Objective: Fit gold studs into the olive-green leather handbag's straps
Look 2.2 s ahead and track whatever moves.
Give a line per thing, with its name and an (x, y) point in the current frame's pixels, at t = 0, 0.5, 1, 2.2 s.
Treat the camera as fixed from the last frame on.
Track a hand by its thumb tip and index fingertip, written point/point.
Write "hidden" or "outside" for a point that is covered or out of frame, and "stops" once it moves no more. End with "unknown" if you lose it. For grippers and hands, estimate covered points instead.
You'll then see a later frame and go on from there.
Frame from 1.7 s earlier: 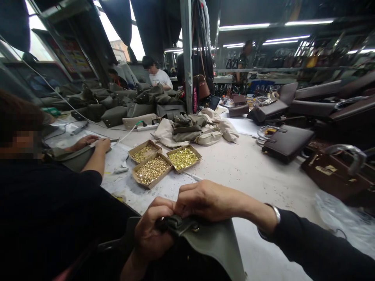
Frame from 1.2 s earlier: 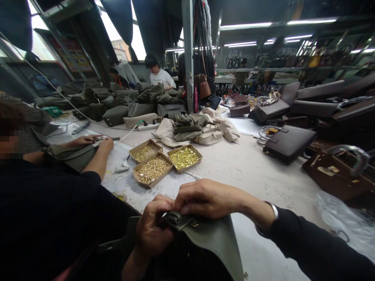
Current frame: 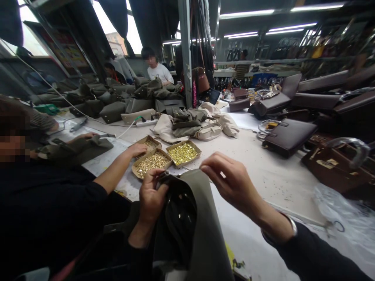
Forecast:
olive-green leather handbag: (189, 225) (195, 207) (200, 199) (209, 205)
left hand: (170, 182)/(163, 173) (171, 169)/(173, 156) (177, 167)/(175, 171) (186, 193)/(174, 202)
right hand: (201, 170)/(201, 176) outside (204, 241)/(195, 237) (238, 188)/(234, 180)

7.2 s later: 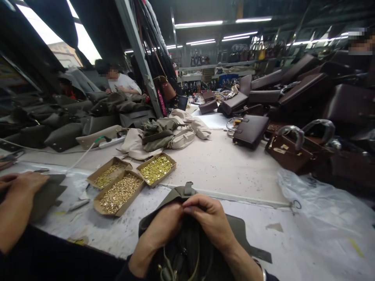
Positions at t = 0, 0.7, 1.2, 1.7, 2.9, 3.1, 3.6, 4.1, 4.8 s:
olive-green leather handbag: (189, 242) (183, 239) (186, 241) (187, 241) (185, 243) (181, 243) (180, 248) (177, 245) (177, 242)
left hand: (183, 212)/(191, 218) (177, 212)/(183, 209) (179, 214)/(185, 208) (180, 216)/(187, 208) (176, 220)/(185, 214) (160, 215)/(167, 209) (170, 204)/(180, 196) (176, 200)/(179, 198) (171, 191)/(166, 202)
right hand: (185, 211)/(184, 210) (182, 212)/(185, 212) (184, 212)/(186, 212) (186, 213)/(187, 213) (183, 216)/(184, 217) (183, 219)/(181, 219) (184, 214)/(186, 213) (181, 210)/(183, 208) (173, 209)/(173, 210)

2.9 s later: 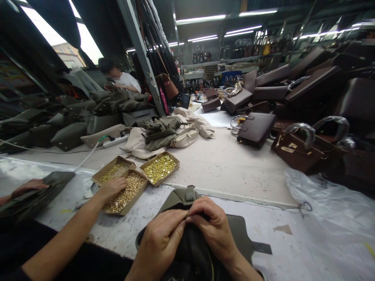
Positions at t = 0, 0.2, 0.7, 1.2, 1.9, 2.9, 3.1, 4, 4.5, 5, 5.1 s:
olive-green leather handbag: (191, 245) (186, 246) (185, 249) (182, 247) (182, 244) (188, 251) (187, 251) (186, 252) (188, 252) stops
left hand: (181, 221)/(190, 215) (165, 216)/(172, 210) (175, 204)/(185, 196) (181, 200)/(184, 198) (175, 191)/(170, 202) (183, 196)/(183, 206) (184, 196)/(182, 206) (183, 197)/(182, 207) (182, 197)/(182, 206) (183, 209)/(184, 202) (183, 209)/(183, 203)
right hand: (188, 218)/(189, 219) (188, 220)/(186, 220) (189, 215)/(191, 214) (186, 211)/(188, 209) (178, 210)/(177, 211) (187, 205)/(185, 208) (187, 206)/(185, 208) (186, 205)/(185, 207) (183, 205)/(189, 197) (185, 203)/(187, 200) (184, 203)/(186, 200)

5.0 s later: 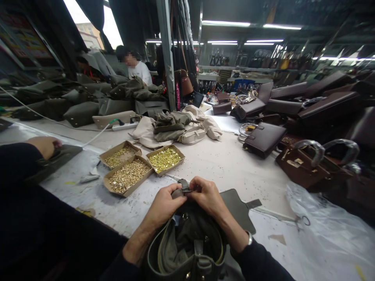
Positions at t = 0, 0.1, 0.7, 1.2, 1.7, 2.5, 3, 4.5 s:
right hand: (189, 194)/(191, 192) (189, 194)/(190, 192) (188, 190)/(190, 189) (191, 198)/(191, 191) (191, 198)/(192, 191) (192, 195)/(194, 189) (191, 197)/(189, 199) (195, 200)/(191, 188)

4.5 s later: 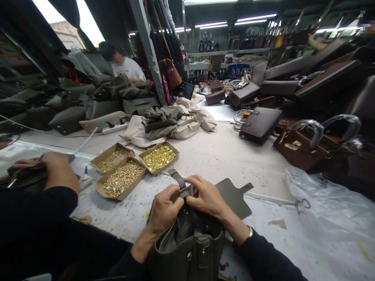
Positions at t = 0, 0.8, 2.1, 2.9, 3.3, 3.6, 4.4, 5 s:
olive-green leather handbag: (189, 240) (183, 239) (158, 220) (161, 216) (160, 216) (156, 219) (179, 243) (181, 234)
small gold stud: hidden hidden hidden hidden (124, 181) (121, 177) (163, 193) (165, 191)
left hand: (180, 197)/(184, 192) (174, 213)/(176, 210) (179, 216)/(180, 218) (182, 210)/(181, 213) (179, 213)/(182, 212) (176, 218)/(181, 214) (160, 206)/(159, 202) (160, 203)/(164, 200)
right hand: (190, 197)/(185, 184) (186, 213)/(177, 217) (184, 187)/(188, 192) (125, 185)/(123, 189) (127, 179)/(122, 183) (116, 178)/(121, 177) (169, 193)/(166, 195) (168, 189)/(166, 192)

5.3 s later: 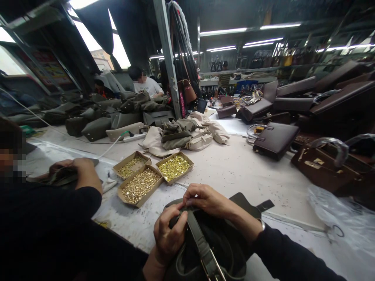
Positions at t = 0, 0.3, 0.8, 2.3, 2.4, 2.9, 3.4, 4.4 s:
olive-green leather handbag: (205, 246) (205, 247) (204, 248) (202, 250) (202, 250) (201, 250) stops
left hand: (181, 217)/(187, 216) (182, 219)/(188, 216) (183, 220)/(187, 218) (182, 222)/(186, 221) (181, 222)/(186, 221) (182, 223)/(185, 222) (181, 224)/(183, 224) (180, 227)/(182, 225)
right hand: (185, 203)/(184, 208) (184, 205)/(183, 209) (184, 208)/(181, 213) (182, 214)/(181, 215) (182, 216)/(183, 215) (183, 216)/(183, 213) (183, 215)/(181, 217) (186, 213)/(181, 219)

